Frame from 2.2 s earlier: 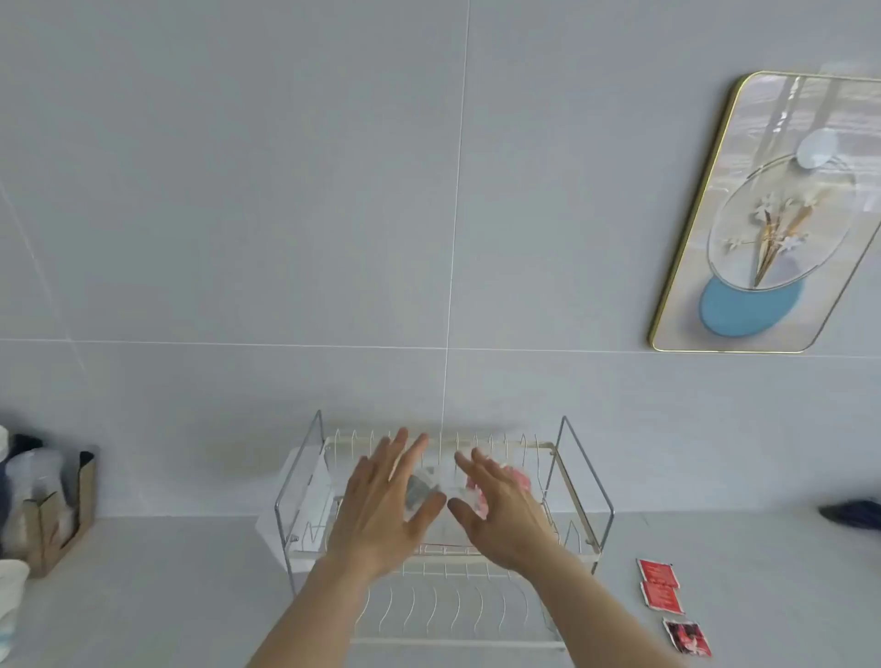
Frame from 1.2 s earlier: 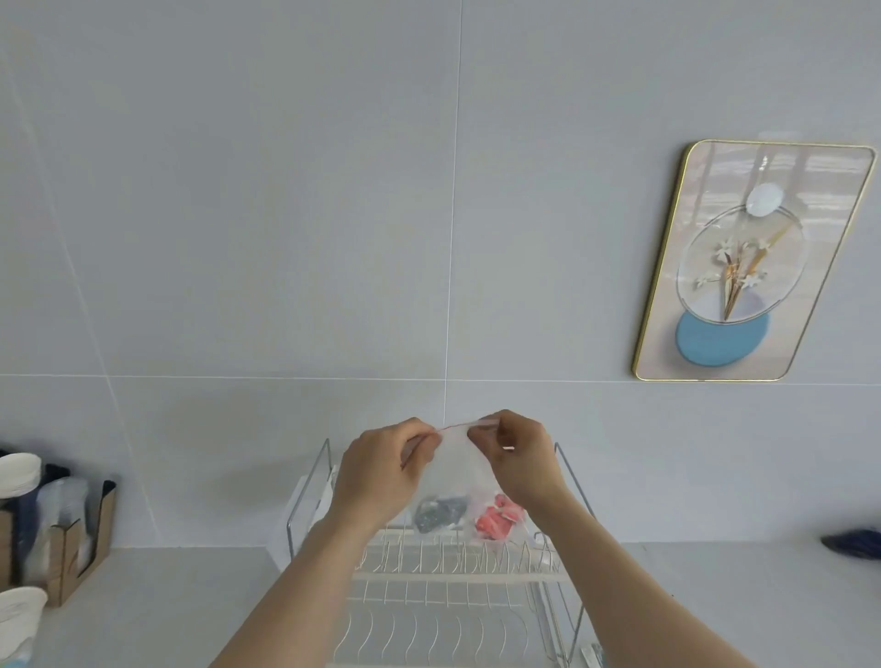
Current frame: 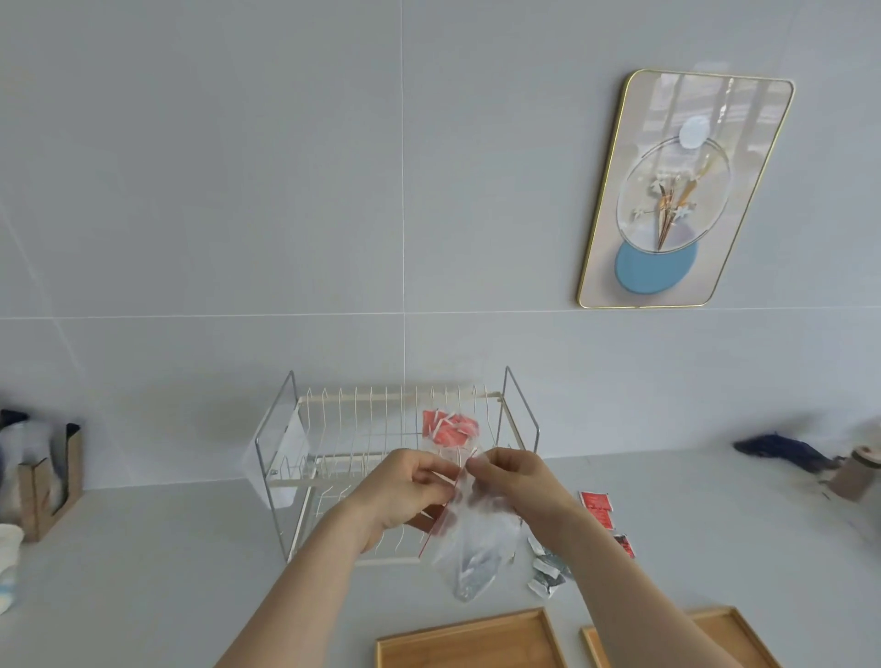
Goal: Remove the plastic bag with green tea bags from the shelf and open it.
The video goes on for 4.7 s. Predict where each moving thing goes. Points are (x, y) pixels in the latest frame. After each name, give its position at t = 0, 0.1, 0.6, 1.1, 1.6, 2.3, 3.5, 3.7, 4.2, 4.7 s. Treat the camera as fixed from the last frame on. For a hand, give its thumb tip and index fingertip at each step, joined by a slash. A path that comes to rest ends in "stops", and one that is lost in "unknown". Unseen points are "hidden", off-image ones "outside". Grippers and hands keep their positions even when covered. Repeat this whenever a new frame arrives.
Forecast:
clear zip plastic bag: (472, 537) (477, 553) (462, 589) (467, 605) (459, 609) (464, 600) (461, 587) (463, 585) (470, 560) (466, 517)
bunch of green tea bags: (478, 573) (478, 585) (455, 636) (464, 635) (455, 636) (456, 622) (460, 613) (463, 611) (480, 602) (466, 586)
left hand: (449, 499)/(463, 480) (448, 518)/(471, 503) (467, 544)/(476, 542) (476, 575)/(479, 563) (474, 578)/(469, 565) (472, 572)/(473, 545) (432, 562)/(423, 552) (420, 564)/(414, 556) (426, 599)/(451, 511) (468, 570)/(452, 567)
right hand: (466, 464)/(470, 484) (471, 477)/(475, 493) (491, 535)/(500, 549) (472, 558)/(467, 569) (475, 566)/(464, 573) (475, 579)/(470, 565) (493, 569)/(485, 562) (497, 554)/(487, 550) (503, 517)/(487, 519) (525, 514)/(509, 504)

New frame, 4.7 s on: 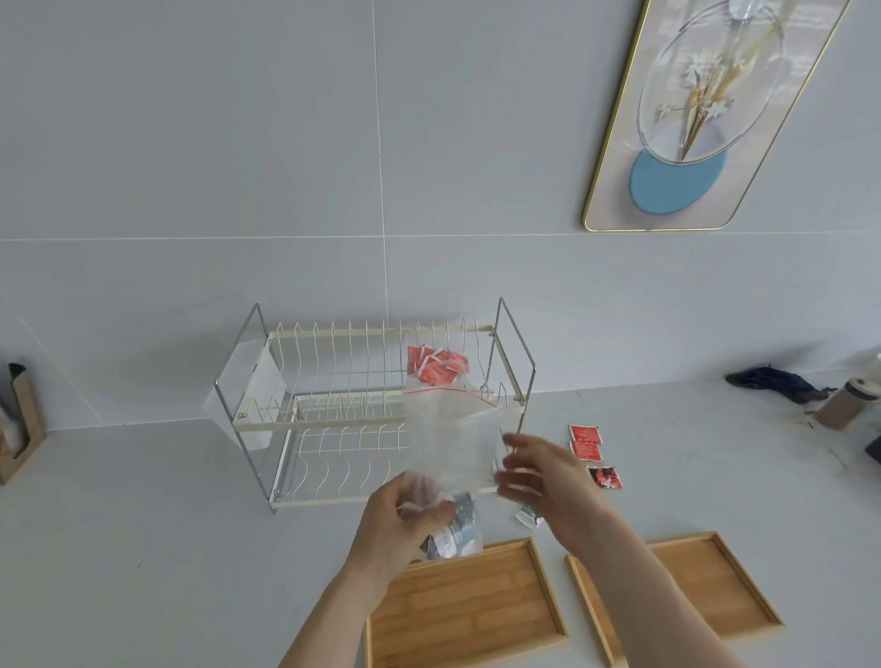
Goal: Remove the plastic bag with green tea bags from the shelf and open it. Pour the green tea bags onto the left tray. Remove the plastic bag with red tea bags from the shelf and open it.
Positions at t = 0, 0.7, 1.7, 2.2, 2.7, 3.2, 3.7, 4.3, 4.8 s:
clear zip plastic bag: (454, 461) (441, 497) (471, 578) (476, 537) (445, 527) (339, 593) (280, 610) (313, 575) hidden
bunch of green tea bags: (453, 530) (499, 503) (469, 600) (449, 596) stops
left hand: (456, 515)/(439, 513) (453, 530)/(416, 513) (453, 536)/(458, 531) (444, 549)/(445, 520) (398, 522)/(386, 499) (287, 608)/(267, 555) (221, 631)/(200, 592) (312, 566)/(286, 527) (486, 480)/(481, 468)
right hand: (517, 456)/(500, 446) (495, 530)/(488, 526) (498, 521)/(485, 520) (502, 479)/(492, 478) (500, 474)/(495, 474) (399, 525)/(412, 520) (329, 569)/(358, 526) (402, 546)/(406, 508) (560, 464)/(555, 458)

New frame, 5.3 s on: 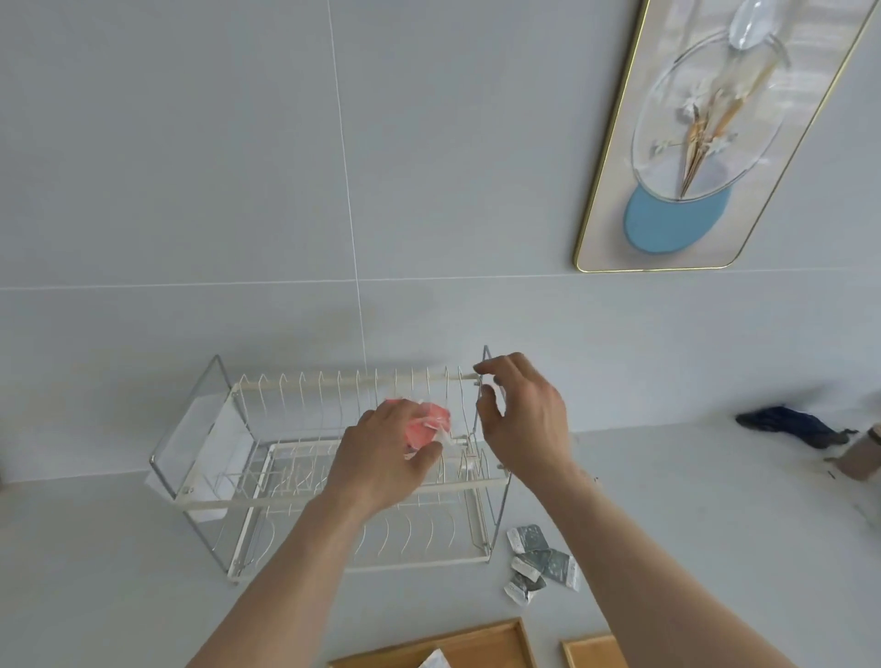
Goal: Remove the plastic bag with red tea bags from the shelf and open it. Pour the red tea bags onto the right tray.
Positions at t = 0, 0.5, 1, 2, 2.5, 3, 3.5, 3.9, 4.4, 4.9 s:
clear zip plastic bag: (432, 437) (422, 445) (429, 406) (445, 528) (442, 598) (433, 555) (465, 558) (489, 499) (562, 486) (677, 549)
bunch of red tea bags: (424, 423) (414, 425) (428, 432) (438, 585) (441, 663) (433, 592) (441, 614) (512, 568) (624, 525) (727, 554)
left hand: (437, 442)/(426, 412) (408, 464)/(413, 447) (411, 341)/(413, 360) (421, 499)/(438, 480) (424, 557)/(424, 528) (360, 543)/(356, 529) (434, 655)/(455, 545) (505, 563)/(492, 537) (639, 529)/(609, 514) (685, 525)/(633, 473)
right hand: (490, 390)/(480, 371) (454, 456)/(435, 440) (454, 345)/(434, 345) (449, 426)/(471, 411) (436, 545)/(436, 553) (491, 516)/(483, 538) (495, 487)/(464, 527) (594, 458)/(549, 488) (648, 549)/(617, 538) (764, 551)/(745, 553)

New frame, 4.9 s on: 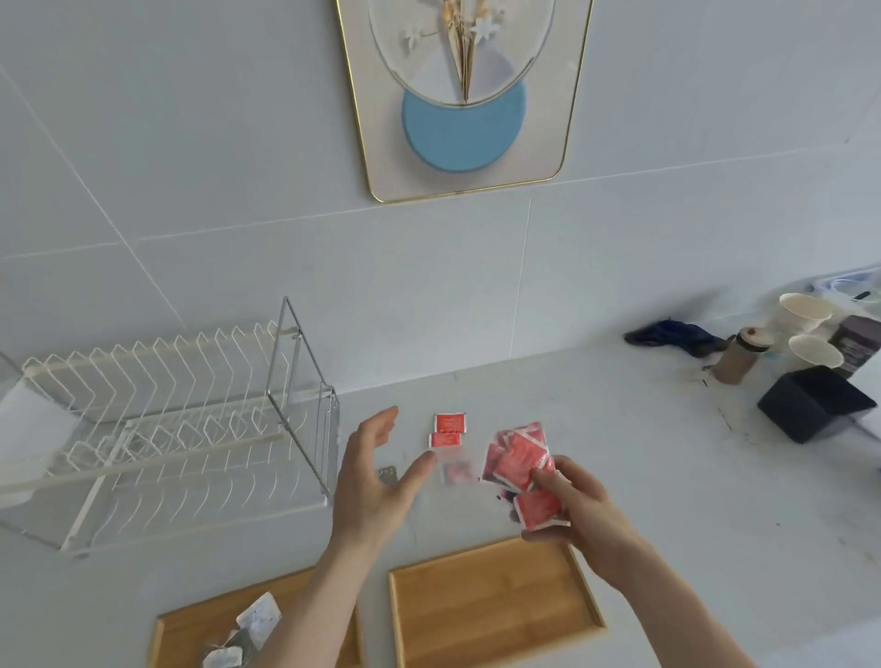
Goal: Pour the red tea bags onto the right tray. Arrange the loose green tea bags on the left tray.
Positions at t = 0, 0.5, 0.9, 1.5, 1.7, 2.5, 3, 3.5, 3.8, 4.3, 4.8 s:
clear zip plastic bag: (485, 475) (510, 557) (504, 557) (502, 547) (501, 546) (509, 523) (495, 457) (338, 512) (199, 600) (53, 664) (83, 652)
bunch of red tea bags: (524, 475) (522, 524) (509, 566) (497, 585) (496, 594) (500, 595) (500, 577) stops
left hand: (434, 458)/(400, 412) (505, 522)/(500, 500) (499, 519)/(496, 511) (492, 526)/(487, 521) (498, 542)/(486, 519) (491, 528)/(481, 516) (469, 504)/(437, 479) (295, 585)/(275, 556) outside/(109, 656) outside outside
right hand: (533, 472)/(524, 474) (539, 509)/(537, 507) (533, 504)/(527, 508) (535, 509)/(533, 472) (526, 552)/(524, 524) (540, 499)/(538, 493) (527, 465)/(527, 458) (355, 547)/(355, 546) (252, 596)/(258, 594) (120, 632)/(135, 600) (175, 595)/(177, 581)

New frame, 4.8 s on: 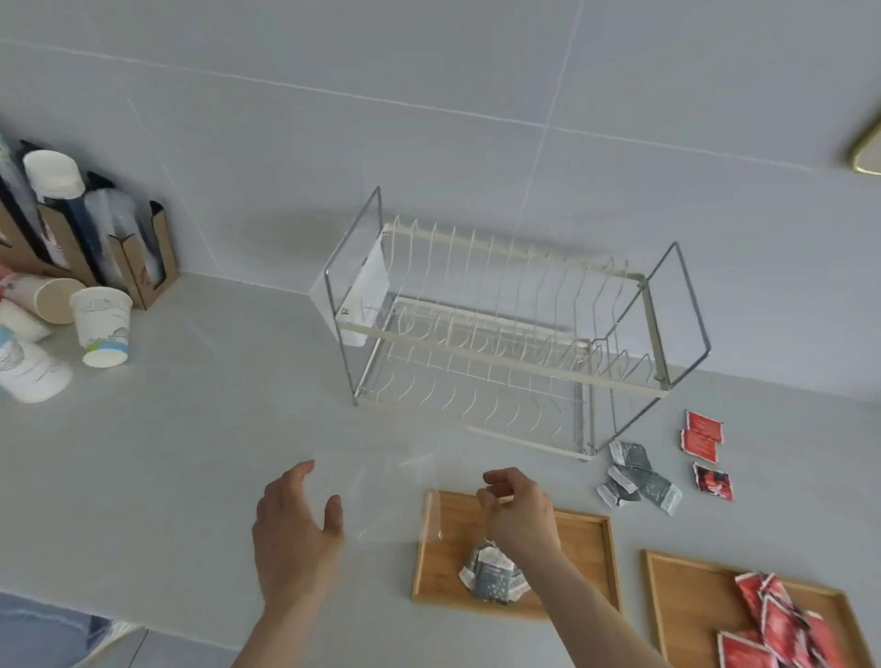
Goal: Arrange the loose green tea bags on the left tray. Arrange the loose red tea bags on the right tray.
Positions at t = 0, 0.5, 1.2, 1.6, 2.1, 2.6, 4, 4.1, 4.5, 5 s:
green tea bag: (629, 455) (629, 455) (629, 455) (629, 455) (628, 476) (612, 510) hidden hidden hidden hidden
green tea bag: (661, 492) (661, 492) (654, 483) (672, 461) (631, 473) (614, 495) hidden hidden hidden hidden
pair of green tea bags: (618, 486) (618, 486) (634, 484) (642, 480) (632, 515) (569, 503) hidden hidden hidden hidden
red and black tea bag: (712, 482) (712, 482) (712, 482) (712, 482) (712, 482) (712, 482) (708, 481) (704, 484) (728, 473) (683, 446)
red tea bag: (699, 445) (699, 445) (699, 445) (699, 445) (699, 445) (699, 445) (699, 445) (699, 445) (698, 458) (681, 466)
left hand: (333, 506)/(311, 473) (574, 479)/(569, 462) (639, 490)/(631, 480) (647, 481)/(642, 470) (634, 513)/(632, 495) (583, 510)/(565, 475) (723, 469)/(712, 447) (719, 462)/(711, 443) (699, 461)/(700, 459) (667, 465)/(682, 459)
right hand: (486, 491)/(483, 477) (673, 497)/(669, 494) (655, 485)/(666, 460) (679, 457)/(680, 458) (641, 474)/(638, 471) (616, 495)/(625, 480) (732, 474)/(724, 467) (727, 478)/(720, 474) (743, 466)/(743, 464) (706, 444)/(696, 433)

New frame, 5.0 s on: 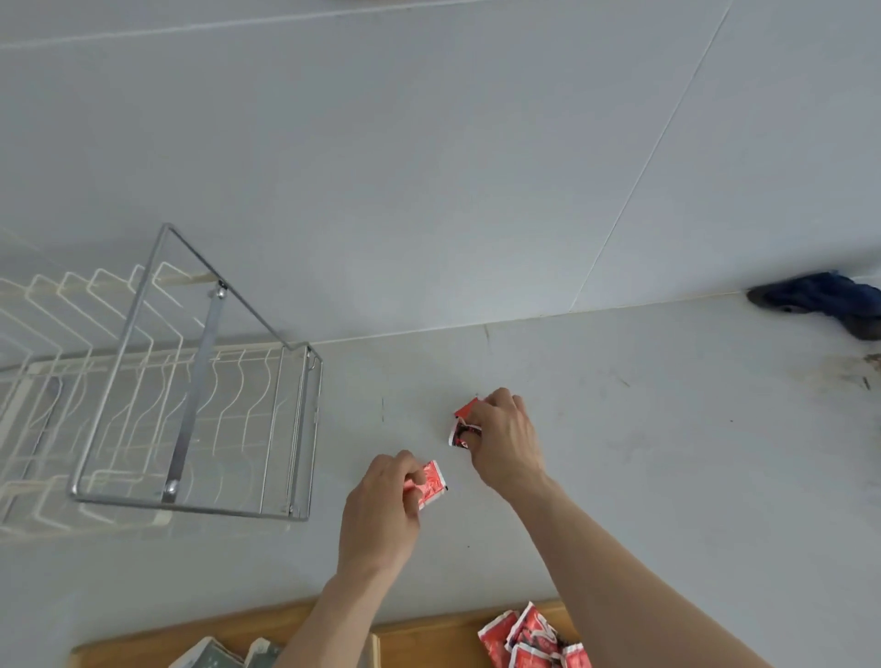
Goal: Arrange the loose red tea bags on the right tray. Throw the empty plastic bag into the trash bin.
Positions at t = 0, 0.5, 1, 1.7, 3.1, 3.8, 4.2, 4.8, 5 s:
clear zip plastic bag: outside outside outside outside outside outside outside outside (87, 658)
red and black tea bag: (463, 434) (487, 507) (497, 621) (486, 643) hidden hidden hidden hidden hidden
red tea bag: (428, 483) (421, 528) (435, 657) outside (439, 658) stops
red tea bag: (468, 410) (470, 518) (482, 645) (500, 635) hidden hidden hidden hidden hidden
left hand: (409, 488)/(419, 480) (418, 529)/(409, 528) (431, 655)/(411, 664) outside outside outside outside outside outside
right hand: (473, 433)/(464, 419) (479, 508)/(493, 486) (502, 643)/(487, 627) outside outside/(50, 632) outside/(6, 611) outside outside/(56, 649) outside

